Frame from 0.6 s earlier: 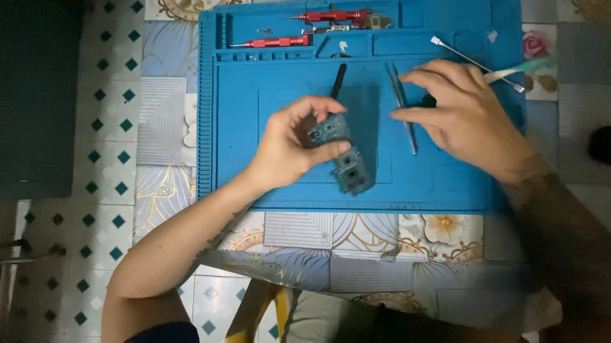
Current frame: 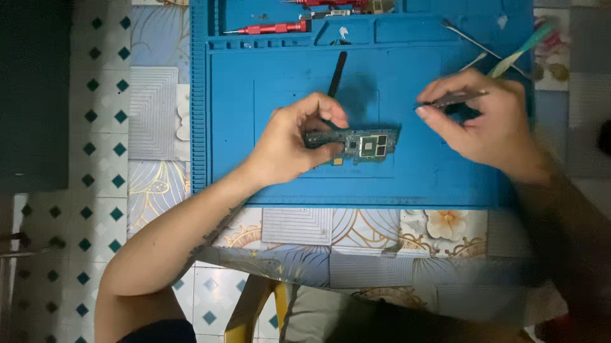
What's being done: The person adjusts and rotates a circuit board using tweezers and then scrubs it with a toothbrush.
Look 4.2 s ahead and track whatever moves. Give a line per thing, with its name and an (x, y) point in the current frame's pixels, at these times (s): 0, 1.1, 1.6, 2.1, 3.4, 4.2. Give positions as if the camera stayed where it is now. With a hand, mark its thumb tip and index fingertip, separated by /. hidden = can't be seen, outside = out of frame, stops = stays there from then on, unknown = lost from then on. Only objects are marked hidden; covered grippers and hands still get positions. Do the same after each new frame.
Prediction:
phone circuit board: (353, 144) (355, 152) (357, 164) stops
silver tweezers: (453, 99) (414, 167) (437, 166) (411, 162) (418, 198) (381, 180)
left hand: (342, 149)/(341, 122) (341, 156)/(348, 144) (343, 168)/(351, 140) (348, 189)/(354, 154) stops
right hand: (420, 109)/(429, 97) (388, 188)/(392, 171) (413, 178)/(411, 170) (389, 172)/(395, 167) (392, 198)/(398, 191) (381, 195)/(392, 189)

